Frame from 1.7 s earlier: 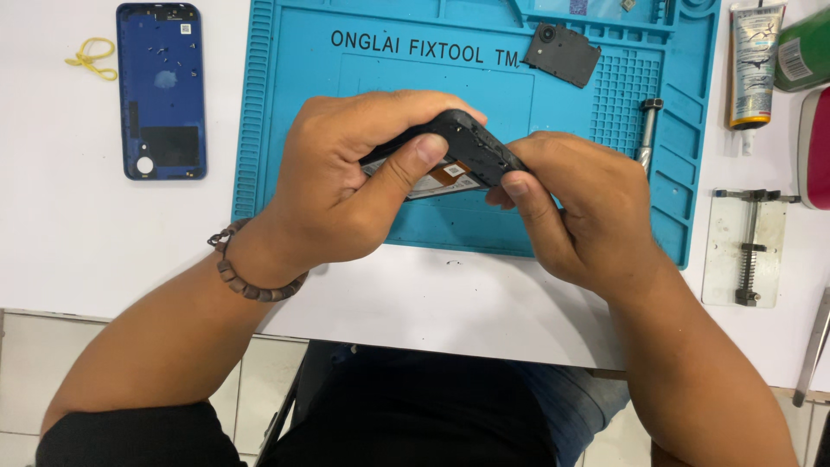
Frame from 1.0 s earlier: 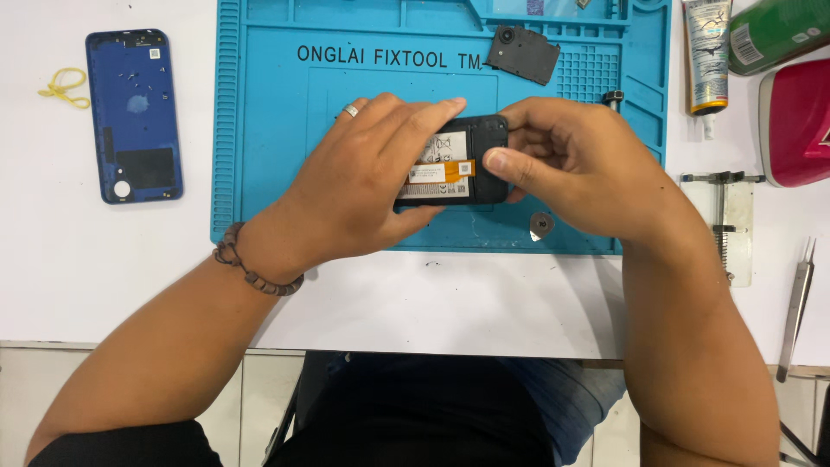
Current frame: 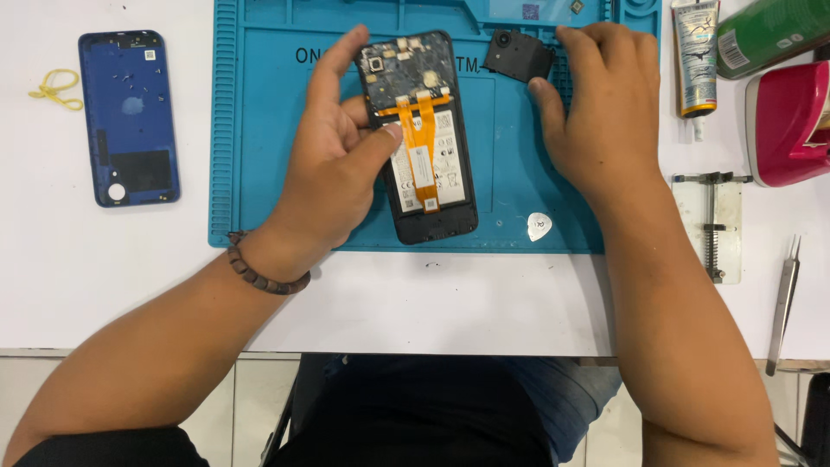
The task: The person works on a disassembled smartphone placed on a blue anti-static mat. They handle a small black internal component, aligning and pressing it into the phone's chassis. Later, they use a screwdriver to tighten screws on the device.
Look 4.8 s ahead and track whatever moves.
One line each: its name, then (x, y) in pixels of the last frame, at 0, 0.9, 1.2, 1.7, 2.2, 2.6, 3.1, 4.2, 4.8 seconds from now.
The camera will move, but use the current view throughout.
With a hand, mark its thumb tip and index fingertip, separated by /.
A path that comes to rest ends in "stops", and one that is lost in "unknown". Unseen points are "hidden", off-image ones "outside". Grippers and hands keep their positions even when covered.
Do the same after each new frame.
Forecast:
opened black smartphone: (419, 137) (443, 176) (447, 179) (448, 182) (447, 185) (446, 192) (443, 194) (443, 188) (438, 190)
small black motherboard cover: (519, 57) (482, 105) (463, 124) (466, 126) (464, 134) (459, 139) (453, 143) (449, 128) (444, 138)
left hand: (401, 126)/(363, 36) (426, 158)/(425, 78) (430, 165)/(429, 81) (425, 156)/(438, 90) (425, 155)/(444, 98) (425, 156)/(445, 111) (425, 155)/(442, 120) (418, 148)/(433, 102) (410, 141)/(429, 139)
right hand: (538, 81)/(563, 31) (515, 109)/(525, 77) (495, 124)/(500, 100) (497, 124)/(503, 100) (496, 124)/(506, 108) (488, 128)/(513, 121) (479, 133)/(507, 93) (483, 148)/(483, 92) (485, 148)/(475, 102)

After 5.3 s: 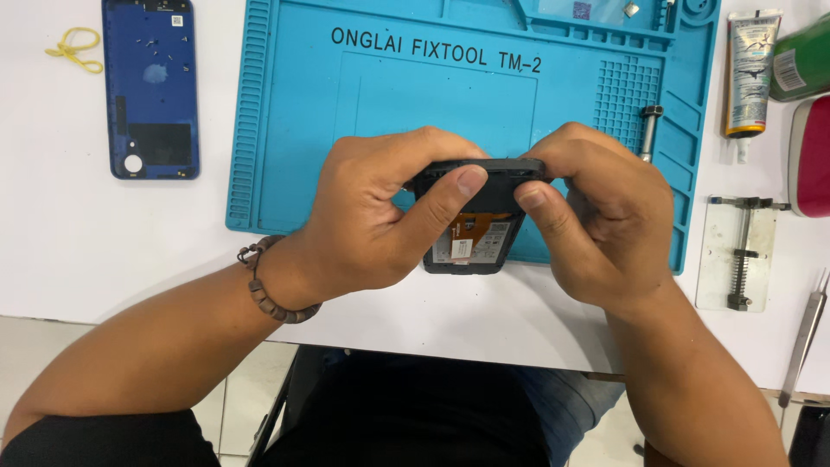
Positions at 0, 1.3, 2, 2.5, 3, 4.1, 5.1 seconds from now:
opened black smartphone: (473, 217) (497, 198) (494, 198) (492, 203) (489, 212) (483, 176) (494, 162)
small black motherboard cover: (480, 185) (504, 146) (502, 146) (497, 151) (492, 161) (460, 116) (446, 157)
left hand: (473, 176)/(487, 173) (470, 171)/(504, 153) (461, 165)/(483, 173) (468, 163)/(495, 143) (475, 164)/(464, 178) (449, 128)/(445, 138) (470, 213)/(477, 109)
right hand: (527, 184)/(525, 192) (554, 154)/(542, 141) (550, 157)/(542, 147) (544, 161)/(544, 163) (548, 146)/(544, 173) (531, 157)/(540, 65) (528, 209)/(532, 115)

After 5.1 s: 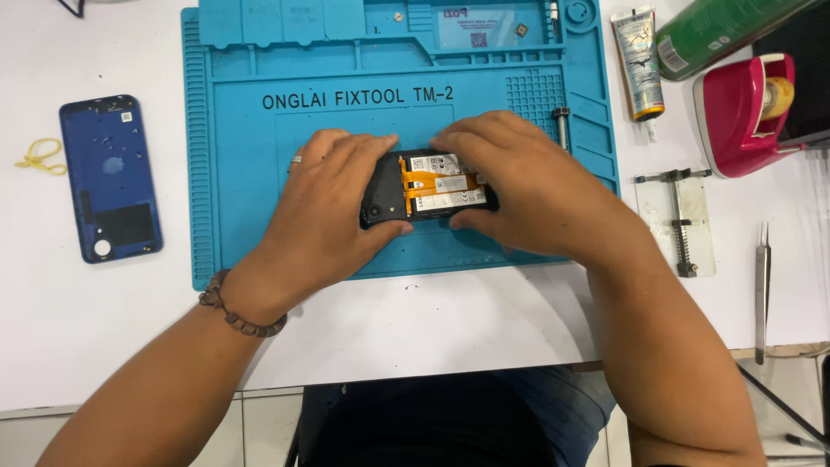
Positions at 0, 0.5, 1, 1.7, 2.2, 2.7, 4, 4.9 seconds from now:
blue phone back cover: (112, 179) (112, 179) (112, 179) (130, 156) (405, 116) (429, 115) (415, 110) (415, 110)
silver precision screwdriver: (563, 140) (553, 159) (557, 118) (576, 117) (605, 104) (602, 104) (587, 103) (568, 90)
left hand: (410, 234)/(393, 143) (326, 141)/(299, 70) (94, 94)/outside (157, 175)/(65, 101) (395, 161)/(419, 61) (428, 157)/(449, 78) (409, 92)/(406, 88) (440, 159)/(432, 152)
right hand: (460, 221)/(441, 138) (550, 128)/(562, 93) (573, 76)/(569, 34) (586, 72)/(589, 26) (619, 58)/(639, 2) (613, 58)/(627, 21) (626, 49)/(632, 52) (626, 43)/(624, 24)

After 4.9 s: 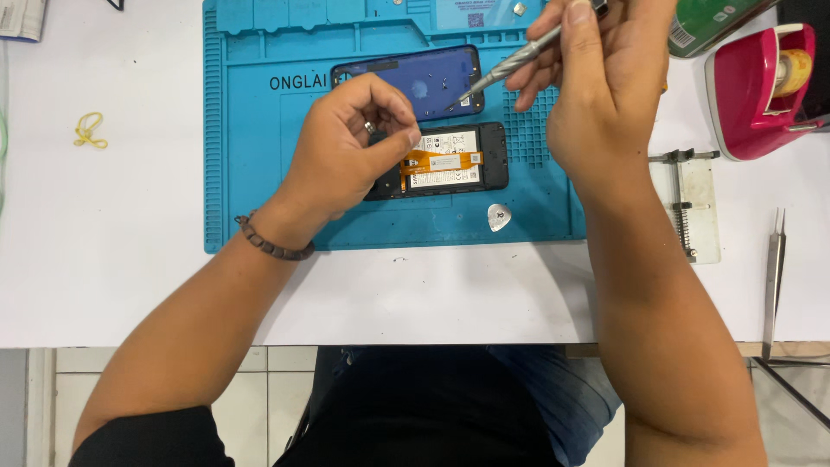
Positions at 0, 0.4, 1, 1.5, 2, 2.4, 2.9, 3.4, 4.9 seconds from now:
silver precision screwdriver: (525, 54) (487, 73) (490, 80) (477, 97) (500, 81) (516, 73) (511, 75) (506, 87) (511, 89)
tiny screw: hidden hidden (414, 129) (416, 132) (431, 128) (471, 124) (471, 124) hidden hidden
left hand: (417, 130)/(406, 121) (405, 125)/(390, 76) (407, 130)/(390, 83) (409, 141)/(402, 92) (433, 150)/(423, 92) (445, 207)/(442, 159) (440, 200)/(441, 159) stops
right hand: (583, 6)/outside (499, 48)/(533, 15) (509, 49)/(528, 22) (454, 103)/(483, 62) (486, 79)/(507, 25) (507, 73)/(515, 20) (500, 82)/(499, 30) (478, 97)/(496, 51) (487, 83)/(512, 70)

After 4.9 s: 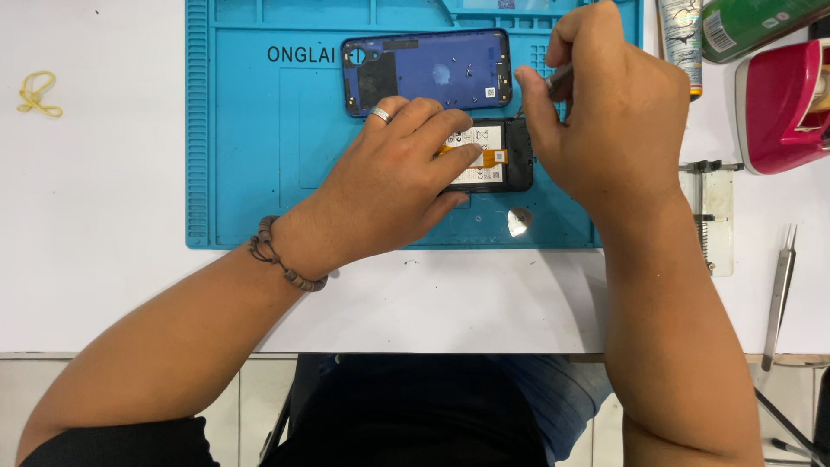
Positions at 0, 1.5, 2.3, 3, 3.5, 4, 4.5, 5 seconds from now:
silver precision screwdriver: (558, 80) (559, 74) (561, 70) (552, 72) (552, 70) (561, 69) (608, 44) (600, 53)
left hand: (459, 194)/(469, 154) (401, 74)/(393, 78) (459, 200)/(462, 138) (459, 201)/(461, 135) (458, 203)/(461, 130) (459, 199)/(460, 130) (399, 76)/(399, 63) (399, 78)/(394, 81)
right hand: (528, 70)/(564, 59) (522, 82)/(565, 51) (524, 78)/(567, 44) (532, 92)/(549, 39) (527, 91)/(549, 46) (538, 75)/(575, 17) (583, 25)/outside (560, 40)/outside

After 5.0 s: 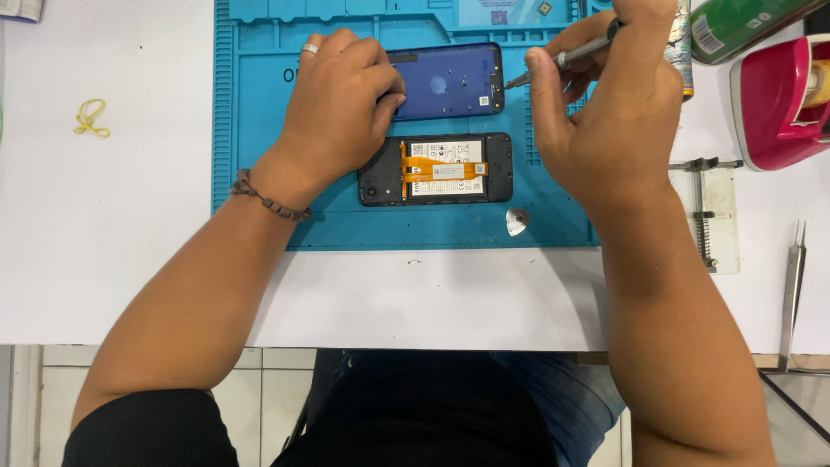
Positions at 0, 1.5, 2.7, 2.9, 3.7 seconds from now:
silver precision screwdriver: (571, 58) outside outside outside outside
pink tape dispenser: (782, 104) (782, 104) (782, 104) (782, 104) outside
right hand: (537, 49)/outside outside outside (804, 127)/outside outside

